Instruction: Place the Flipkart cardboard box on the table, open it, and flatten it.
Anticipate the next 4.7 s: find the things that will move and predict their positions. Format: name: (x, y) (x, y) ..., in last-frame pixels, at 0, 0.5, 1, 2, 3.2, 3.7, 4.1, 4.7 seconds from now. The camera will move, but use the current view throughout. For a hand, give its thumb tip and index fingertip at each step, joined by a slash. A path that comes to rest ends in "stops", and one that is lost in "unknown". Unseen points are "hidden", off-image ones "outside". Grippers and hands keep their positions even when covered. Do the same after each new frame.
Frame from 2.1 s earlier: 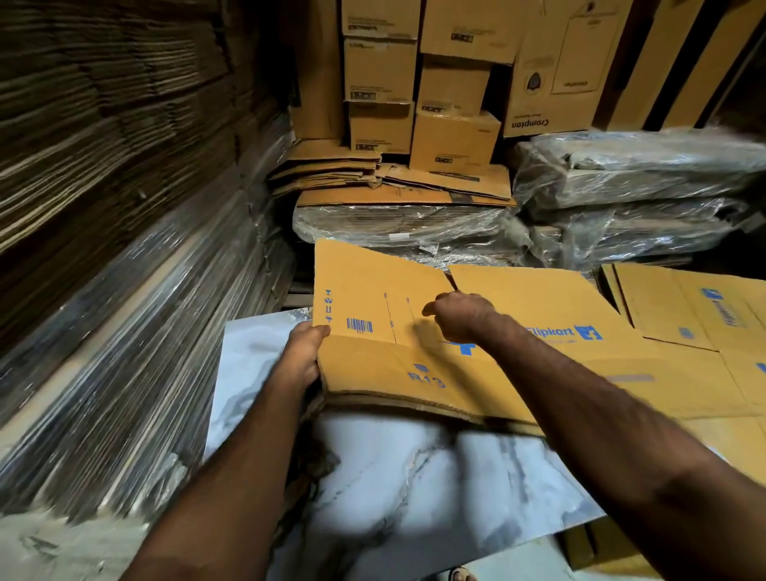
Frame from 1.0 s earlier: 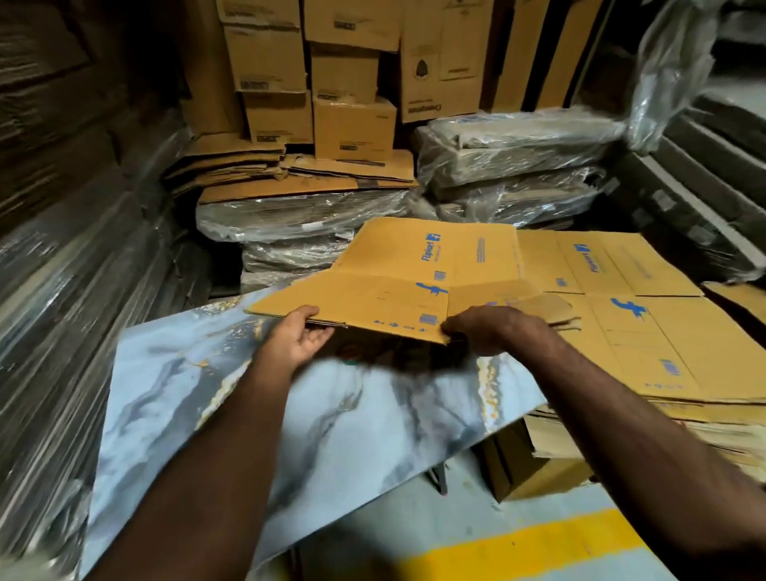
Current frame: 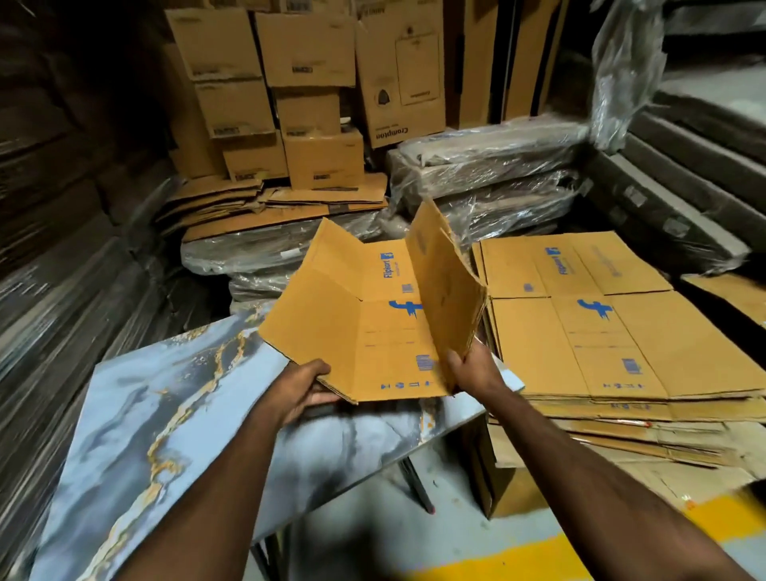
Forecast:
flattened Flipkart cardboard box: (393, 302) (453, 243) (594, 202) (631, 282) hidden hidden hidden hidden
left hand: (330, 369)/(333, 360) (400, 298)/(400, 285) (527, 252)/(515, 251) (554, 361)/(559, 363) outside outside outside outside
right hand: (449, 351)/(454, 343) (521, 285)/(522, 280) (672, 248)/(675, 251) (705, 368)/(710, 365) (267, 558)/(262, 565) outside outside outside

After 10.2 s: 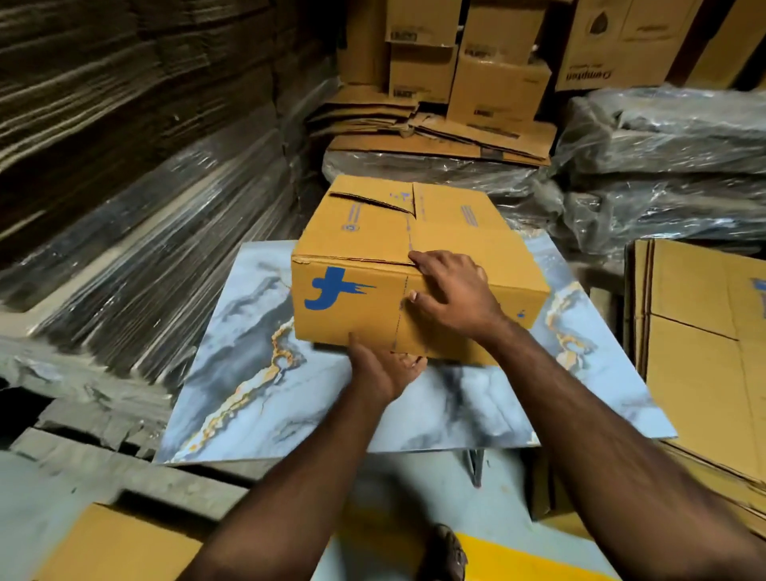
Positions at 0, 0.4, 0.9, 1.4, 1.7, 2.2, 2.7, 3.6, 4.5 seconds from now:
Flipkart cardboard box: (413, 264) (422, 279) (418, 284) (420, 276) (426, 274) (425, 274) (424, 272) (420, 257) (395, 251)
left hand: (359, 326)/(404, 332) (379, 334)/(417, 352) (382, 307)/(397, 316) (433, 274)/(392, 261) (435, 279)/(390, 251) (422, 272)/(396, 252) (398, 225)/(379, 220) (388, 187)/(374, 200) (396, 237)/(382, 221)
right hand: (411, 291)/(413, 250) (428, 328)/(429, 314) (453, 289)/(431, 313) (449, 226)/(440, 235) (436, 220)/(428, 224) (438, 248)/(430, 242) (382, 265)/(402, 241) (386, 222)/(398, 205) (381, 261)/(382, 257)

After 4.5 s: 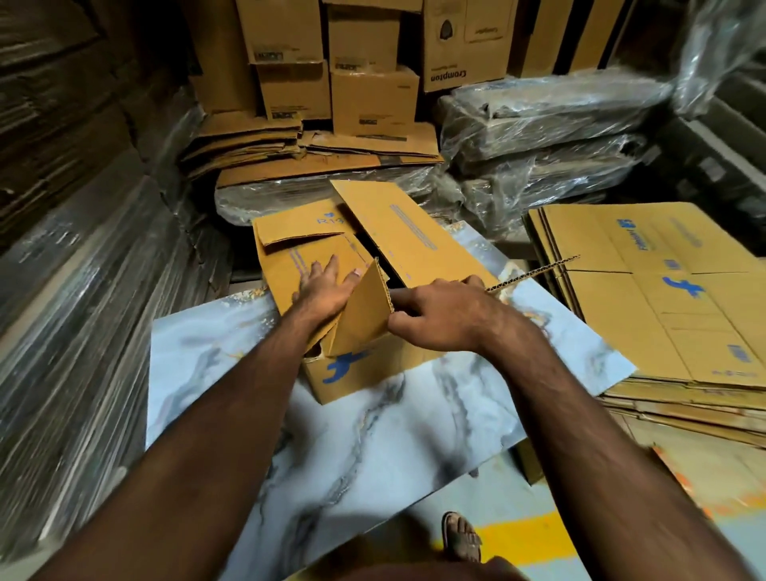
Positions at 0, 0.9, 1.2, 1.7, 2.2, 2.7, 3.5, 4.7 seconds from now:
Flipkart cardboard box: (371, 287) (384, 313) (388, 306) (407, 311) (404, 300) (387, 274) (394, 263) (370, 278)
left hand: (358, 270)/(332, 256) (344, 323)/(327, 296) (342, 325)/(312, 291) (339, 312)/(305, 299) (338, 282)/(277, 297) (302, 272)/(260, 272) (302, 272)/(267, 274) (204, 264)/(210, 244)
right hand: (383, 308)/(373, 301) (353, 325)/(347, 331) (343, 281)/(354, 261) (457, 278)/(463, 241) (395, 279)/(382, 248) (363, 222)/(356, 183) (351, 242)/(354, 220) (317, 277)/(303, 294)

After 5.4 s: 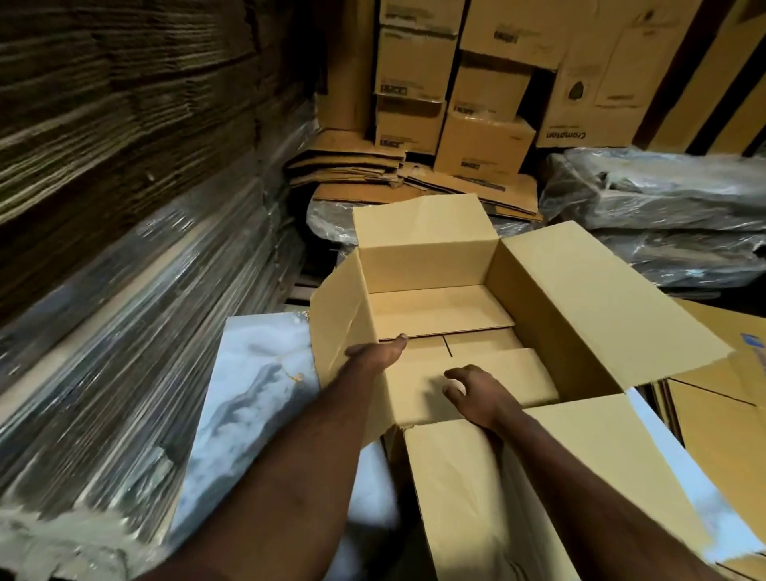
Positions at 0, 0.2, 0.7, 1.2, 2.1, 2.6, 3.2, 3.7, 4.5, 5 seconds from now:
Flipkart cardboard box: (473, 353) (470, 354) (495, 337) (546, 291) (546, 269) (506, 276) (489, 277) (504, 347) (516, 403) (537, 391)
left hand: (408, 337)/(359, 359) (389, 339)/(364, 358) (407, 311)/(405, 316) (446, 266)/(444, 265) (420, 240)/(424, 246) (378, 250)/(357, 262) (434, 297)/(448, 298) unknown
right hand: (446, 385)/(446, 377) (444, 389)/(444, 380) (445, 388)/(466, 345) (469, 346)/(483, 316) (520, 275)/(517, 258) (532, 239)/(543, 185) (521, 256)/(517, 226) (519, 313)/(508, 304) (546, 368)/(530, 348) (526, 359)/(517, 339)

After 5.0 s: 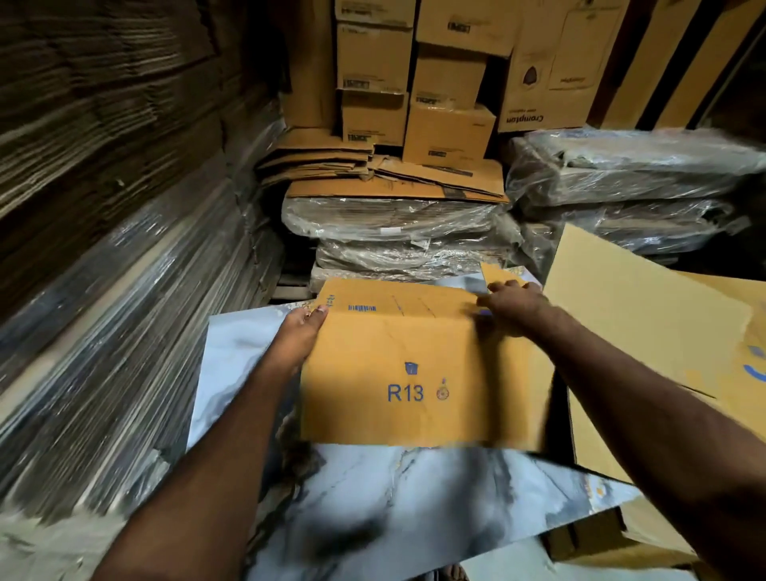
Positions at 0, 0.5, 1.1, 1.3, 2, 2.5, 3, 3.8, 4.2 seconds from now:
Flipkart cardboard box: (503, 347) (472, 341) (471, 327) (477, 332) (554, 344) (668, 343) outside outside outside
left hand: (327, 308)/(331, 320) (336, 347)/(342, 353) (384, 346)/(389, 355) (367, 329)/(375, 334) (449, 360)/(452, 360) (591, 395)/(589, 381) (737, 297)/(743, 292) (742, 385)/(736, 382) (717, 412)/(706, 407)
right hand: (492, 321)/(484, 304) (375, 369)/(403, 372) (444, 428)/(444, 401) (492, 429)/(483, 422) (567, 423)/(549, 391) (724, 453)/(704, 397) outside outside outside

